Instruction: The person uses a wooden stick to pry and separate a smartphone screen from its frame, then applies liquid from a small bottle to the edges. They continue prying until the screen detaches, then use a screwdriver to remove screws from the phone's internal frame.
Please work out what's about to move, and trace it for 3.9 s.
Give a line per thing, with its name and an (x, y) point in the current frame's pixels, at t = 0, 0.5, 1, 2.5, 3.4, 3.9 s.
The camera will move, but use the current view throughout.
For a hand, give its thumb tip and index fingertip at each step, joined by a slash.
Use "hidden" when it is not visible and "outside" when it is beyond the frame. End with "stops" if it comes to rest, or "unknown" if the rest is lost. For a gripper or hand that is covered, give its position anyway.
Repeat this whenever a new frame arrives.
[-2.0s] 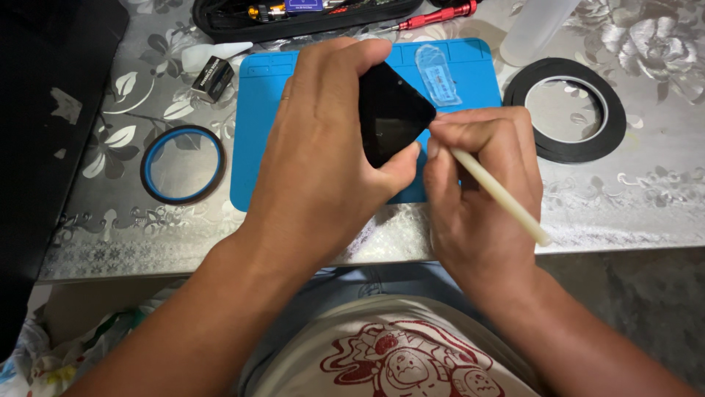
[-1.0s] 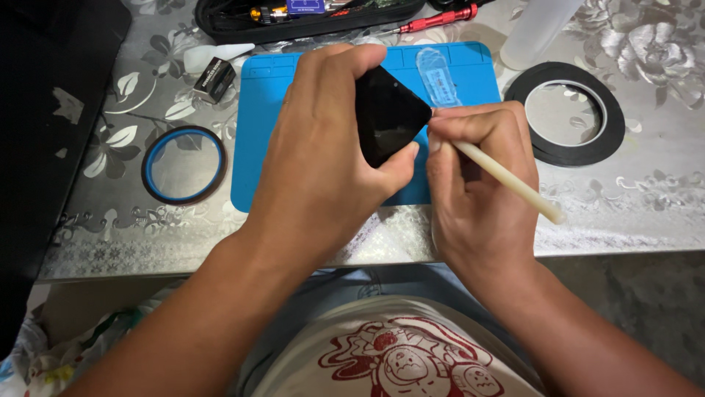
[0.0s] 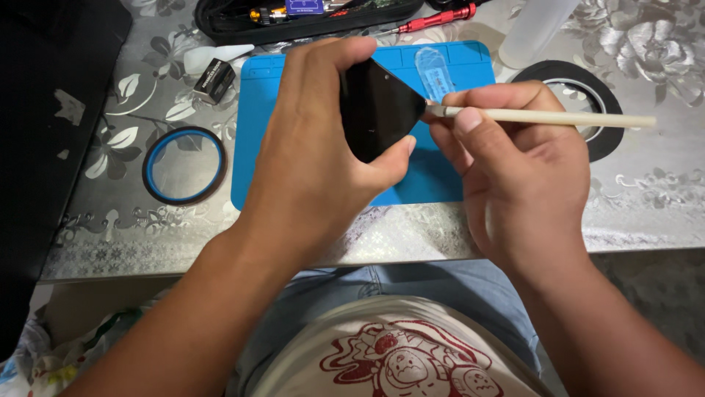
black smartphone frame: (370, 116) (367, 108) (363, 117) (419, 95) (426, 99) (428, 102)
phone screen panel with orange flex cable: (378, 110) (374, 110) (360, 108) (416, 113) (422, 114) (421, 120)
cream stick tool with blade tip: (540, 117) (542, 117) (571, 123) outside outside hidden
left hand: (404, 145)/(363, 42) (402, 141)/(402, 62) (405, 131)/(385, 64) (458, 140)/(450, 72) (458, 152)/(468, 67) (456, 152)/(461, 73)
right hand: (471, 111)/(479, 96) (467, 118)/(479, 99) (465, 120)/(484, 99) (509, 52)/(520, 25) (517, 53)/(525, 26) (497, 51)/(510, 6)

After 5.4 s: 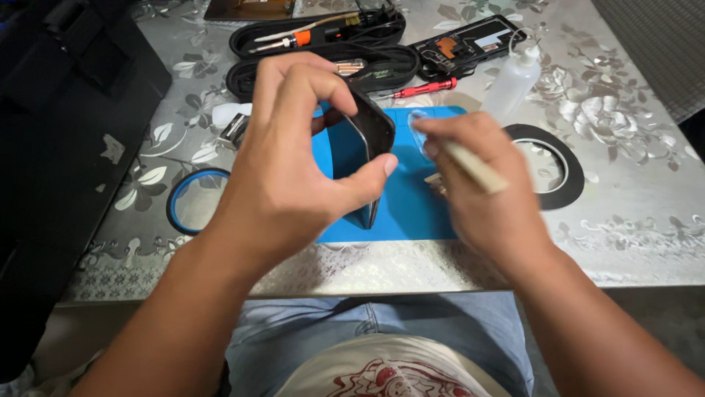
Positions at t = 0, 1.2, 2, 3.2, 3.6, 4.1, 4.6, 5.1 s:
black smartphone frame: (369, 149) (377, 142) (369, 146) (332, 137) (316, 135) (331, 133) (320, 137) (319, 144)
phone screen panel with orange flex cable: (350, 152) (362, 144) (362, 152) (319, 143) hidden hidden hidden hidden
cream stick tool with blade tip: (468, 163) (353, 201) stops
translucent squeeze bottle: (511, 86) (511, 86) (511, 86) (491, 96) (499, 92) stops
left hand: (388, 164)/(341, 110) (386, 161)/(364, 123) (396, 107)/(369, 106) (310, 104)/(319, 91) (307, 97)/(303, 94) (301, 107)/(304, 91) (357, 137)/(305, 84) (354, 138)/(330, 105)
right hand: (425, 147)/(418, 124) (404, 144)/(399, 108) (487, 108)/(545, 61) (476, 115)/(525, 60) (474, 117)/(534, 56) (380, 164)/(376, 124) (357, 173)/(350, 151) (380, 145)/(368, 119)

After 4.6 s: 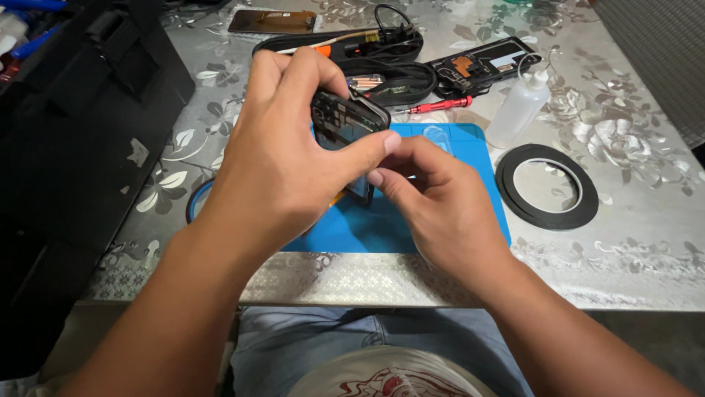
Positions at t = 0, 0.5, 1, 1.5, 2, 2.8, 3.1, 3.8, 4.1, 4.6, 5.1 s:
translucent squeeze bottle: (518, 109) (518, 109) (518, 109) (522, 103) (459, 127) (444, 107) (445, 104) (438, 105) (437, 106) (437, 107) (437, 114)
left hand: (385, 144)/(338, 93) (382, 145)/(360, 113) (366, 107)/(352, 112) (368, 168)/(347, 120) (374, 150)/(348, 108) (372, 151)/(348, 111) (372, 155)/(346, 113) (370, 160)/(347, 115) (369, 160)/(346, 117) (370, 159)/(347, 117) (373, 157)/(358, 117)
right hand: (379, 179)/(372, 158) (403, 153)/(392, 128) (413, 181)/(412, 177) (503, 124)/(553, 82) (433, 162)/(447, 100) (460, 132)/(440, 91) (459, 128)/(439, 88) (464, 127)/(438, 94) (464, 128)/(438, 95) (459, 127)/(438, 94) (457, 138)/(428, 91)

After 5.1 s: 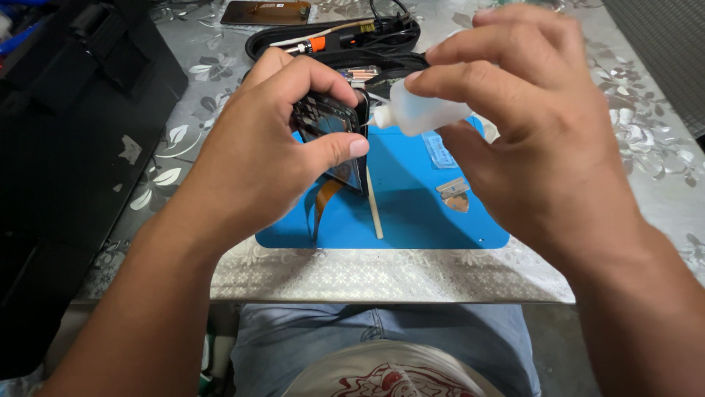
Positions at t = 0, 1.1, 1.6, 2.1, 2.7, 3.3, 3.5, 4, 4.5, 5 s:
black smartphone frame: (334, 141) (336, 133) (337, 136) (331, 142) (329, 141) (300, 151) (291, 152) (300, 144) (267, 130) (278, 143)
phone screen panel with orange flex cable: hidden (356, 117) (357, 112) (353, 115) (360, 118) (366, 115) (378, 117) (450, 89) (463, 97) (425, 112)
translucent squeeze bottle: (430, 106) (422, 153) (459, 137) (521, 93) (514, 97) stops
left hand: (366, 151)/(350, 109) (368, 130)/(354, 108) (366, 132)/(358, 99) (366, 154)/(344, 108) (362, 158)/(343, 102) (348, 190)/(252, 80) (349, 194)/(234, 79) (334, 190)/(257, 87) (251, 135)/(228, 94) (218, 113)/(283, 106)
right hand: (453, 131)/(422, 82) (436, 181)/(411, 143) (446, 163)/(459, 121) (502, 111)/(552, 76) (363, 158)/(358, 124) (362, 157)/(358, 151) (373, 153)/(364, 147) (430, 122)/(427, 116) (463, 119)/(455, 118) (452, 116)/(425, 121)

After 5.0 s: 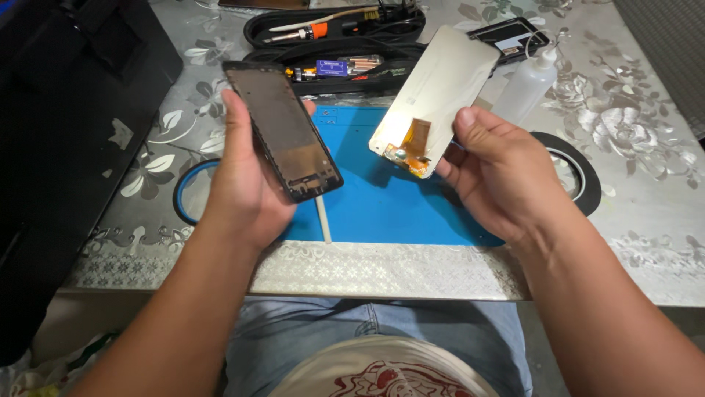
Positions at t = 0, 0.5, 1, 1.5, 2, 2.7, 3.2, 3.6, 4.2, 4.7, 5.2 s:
phone screen panel with orange flex cable: (435, 101) (413, 113) (404, 124) (403, 123) (408, 116) (413, 110) (413, 111) (413, 113) (412, 119) (412, 121) (408, 125)
left hand: (221, 97)/(287, 92) (227, 86)/(309, 91) (225, 83)/(313, 90) (225, 83)/(312, 90) (227, 83)/(312, 90) (227, 81)/(313, 88) (231, 82)/(314, 91) stops
right hand: (463, 106)/(435, 112) (445, 126)/(420, 120) (436, 132)/(410, 121) (434, 134)/(409, 122) (438, 138)/(416, 124) (441, 127)/(419, 113) (440, 129)/(417, 113) (447, 123)/(424, 114) (456, 121)/(427, 121) (459, 122)/(428, 125) (450, 127)/(420, 123)

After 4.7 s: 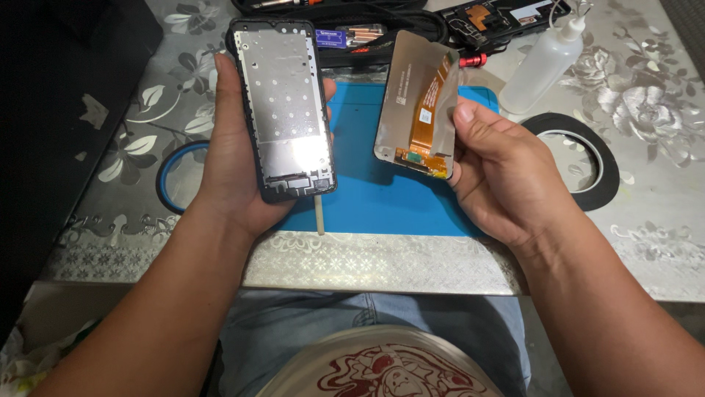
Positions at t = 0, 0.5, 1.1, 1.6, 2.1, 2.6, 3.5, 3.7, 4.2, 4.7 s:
black smartphone frame: (283, 108) (285, 109) (292, 110) (346, 106) (279, 121) (277, 123) (278, 119) (283, 115) (335, 150) (365, 167)
phone screen panel with orange flex cable: (418, 105) (413, 110) (469, 165) (563, 147) stops
cream stick tool with blade tip: (319, 212) (319, 212) (319, 212) (319, 212) (319, 212) (330, 204) (348, 189) (374, 172) (432, 149) (455, 130)
left hand: (215, 59)/(309, 70) (218, 58)/(311, 70) (225, 55)/(314, 65) (279, 37)/(371, 50) (210, 72)/(295, 74) (213, 72)/(294, 73) (210, 72)/(294, 68) (215, 69)/(295, 63) (315, 91)/(352, 114) (371, 127)/(358, 110)
right hand: (469, 107)/(434, 109) (459, 113)/(425, 108) (515, 159)/(496, 143) (601, 149)/(591, 132) (527, 163)/(526, 138) (305, 240)/(316, 216) (357, 215)/(359, 198) (385, 191)/(385, 173) (454, 172)/(434, 158) (452, 171)/(438, 147)

